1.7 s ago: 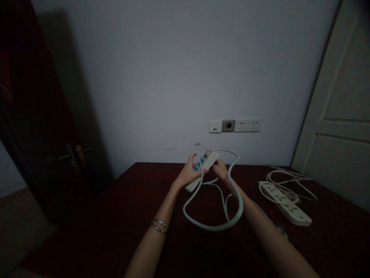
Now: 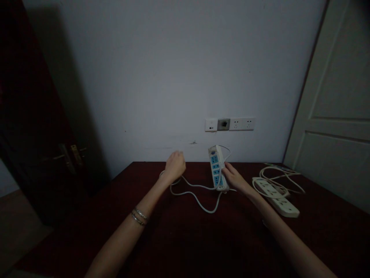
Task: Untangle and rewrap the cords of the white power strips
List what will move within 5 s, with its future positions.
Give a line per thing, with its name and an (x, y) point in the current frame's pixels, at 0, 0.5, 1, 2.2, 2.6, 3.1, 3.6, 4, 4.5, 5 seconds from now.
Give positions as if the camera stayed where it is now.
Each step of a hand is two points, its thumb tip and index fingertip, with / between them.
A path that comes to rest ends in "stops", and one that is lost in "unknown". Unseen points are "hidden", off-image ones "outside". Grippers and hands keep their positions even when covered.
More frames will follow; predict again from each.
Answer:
white power strip with blue sockets and cord: (218, 168) (225, 168) (214, 214) (210, 201) (224, 172) (221, 172) (217, 175) (213, 177) (215, 179) (233, 168)
left hand: (184, 164)/(182, 158) (206, 180)/(206, 187) (196, 182)/(189, 179) (189, 174)/(191, 173) (199, 180)/(201, 174) (199, 179)/(204, 175) (202, 180)/(205, 166) (202, 185)/(203, 175) (195, 173)/(195, 169) (182, 157)/(183, 163)
right hand: (221, 169)/(217, 165) (226, 170)/(223, 166) (224, 214)/(215, 206) (212, 198)/(207, 187) (227, 172)/(223, 168) (226, 175)/(219, 171) (220, 178)/(214, 176) (218, 179)/(211, 178) (219, 177)/(213, 178) (236, 171)/(232, 168)

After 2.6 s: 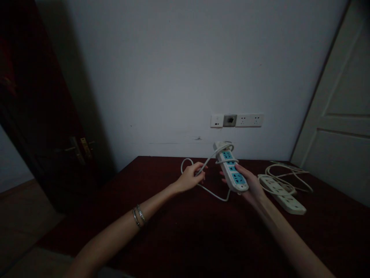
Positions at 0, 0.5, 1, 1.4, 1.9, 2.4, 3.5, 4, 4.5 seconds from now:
white power strip with blue sockets and cord: (230, 167) (227, 167) (223, 169) (219, 172) (221, 173) (239, 163) (228, 154) (215, 169) (210, 162)
left hand: (204, 174)/(206, 168) (204, 173)/(209, 169) (208, 174)/(211, 161) (207, 179)/(208, 169) (201, 167)/(201, 163) (188, 151)/(188, 157) (192, 165)/(199, 166) (183, 168)/(181, 170) (196, 159)/(199, 152)
right hand: (233, 167)/(229, 163) (232, 170)/(225, 166) (226, 173)/(220, 171) (223, 174)/(217, 173) (225, 172)/(218, 173) (242, 166)/(238, 164) (229, 154)/(227, 154) (225, 171)/(213, 165) (211, 163)/(212, 154)

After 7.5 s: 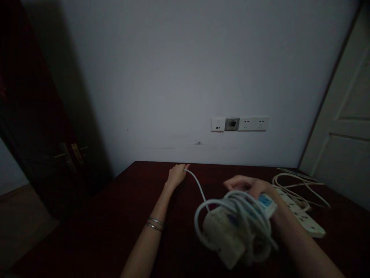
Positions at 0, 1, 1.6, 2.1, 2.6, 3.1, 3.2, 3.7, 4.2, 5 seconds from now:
white power strip with blue sockets and cord: (244, 220) (210, 165) (213, 165) (207, 180) (221, 160) (218, 160) (217, 160) (217, 155) (227, 149) (225, 150)
left hand: (189, 166)/(187, 171) (177, 159)/(178, 164) (193, 165)/(193, 170) (194, 163)/(200, 162) (191, 184)/(195, 181) (195, 159)/(193, 156) (193, 156)/(192, 153) (187, 155)/(189, 152) (192, 171)/(194, 168) (198, 180)/(202, 179)
right hand: (239, 203)/(236, 198) (217, 166)/(220, 168) (218, 166)/(216, 169) (211, 175)/(211, 162) (224, 158)/(222, 161) (225, 160)/(219, 162) (224, 159)/(219, 162) (224, 154)/(215, 159) (234, 149)/(223, 153) (233, 150)/(224, 152)

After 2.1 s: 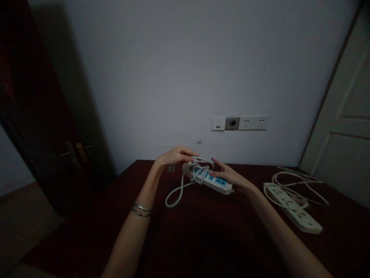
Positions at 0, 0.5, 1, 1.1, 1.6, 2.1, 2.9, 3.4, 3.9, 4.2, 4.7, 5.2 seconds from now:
white power strip with blue sockets and cord: (207, 178) (220, 158) (217, 158) (216, 158) (216, 153) (226, 148) (224, 149) (222, 152) (229, 159) (232, 165) (249, 168) (253, 175)
left hand: (194, 161)/(200, 160) (191, 181)/(194, 179) (194, 157)/(193, 154) (193, 154)/(192, 151) (188, 153)/(189, 150) (192, 169)/(195, 166) (198, 178)/(202, 176) (203, 195)/(211, 188) (196, 172)/(197, 173) (178, 146)/(180, 145) (149, 129)/(151, 128) (99, 127)/(99, 122)
right hand: (210, 173)/(211, 161) (223, 157)/(221, 160) (224, 158)/(218, 160) (223, 158)/(218, 160) (223, 153)/(215, 157) (233, 147)/(222, 151) (232, 148)/(223, 151) (231, 149)/(222, 151) (235, 154)/(229, 158) (234, 161)/(233, 160) (252, 165)/(252, 165) (258, 171)/(256, 172)

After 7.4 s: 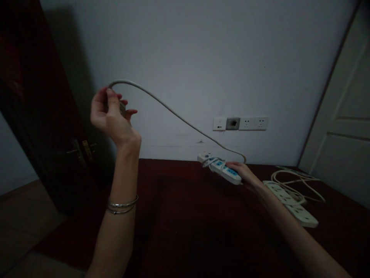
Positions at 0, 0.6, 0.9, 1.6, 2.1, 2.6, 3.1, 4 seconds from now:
white power strip with blue sockets and cord: (219, 168) (215, 182) (219, 167) (237, 146) (205, 178) (216, 154) (239, 138) (215, 161)
left hand: (108, 92)/(106, 87) (116, 121)/(117, 119) (96, 109)/(98, 106) (151, 153)/(150, 153) (171, 104)/(171, 103) (178, 121)/(180, 119) (163, 165)/(164, 166) (173, 175)/(179, 176)
right hand: (224, 165)/(224, 167) (223, 180)/(226, 177) (227, 167)/(232, 168) (245, 155)/(242, 155) (211, 171)/(216, 171) (227, 156)/(227, 158) (248, 146)/(245, 146) (226, 159)/(228, 161)

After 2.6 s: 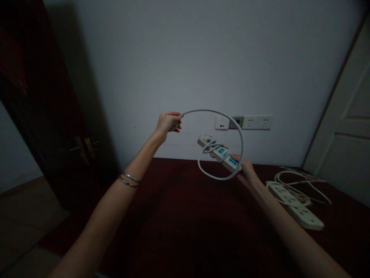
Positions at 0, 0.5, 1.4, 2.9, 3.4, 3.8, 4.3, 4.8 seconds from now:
white power strip with blue sockets and cord: (219, 153) (243, 137) (219, 161) (213, 180) (207, 171) (207, 165) (203, 169) (204, 179)
left hand: (181, 119)/(182, 117) (165, 163)/(166, 165) (175, 174)/(181, 175) (202, 177)/(201, 180) (200, 169)/(202, 165) (200, 166)/(205, 160) (204, 169)/(205, 165) (202, 178)/(204, 173)
right hand: (230, 156)/(230, 157) (253, 146)/(249, 145) (229, 158)/(232, 161) (219, 167)/(220, 167) (217, 165)/(218, 164) (218, 165)/(218, 164) (211, 172)/(215, 170) (208, 181)/(215, 174)

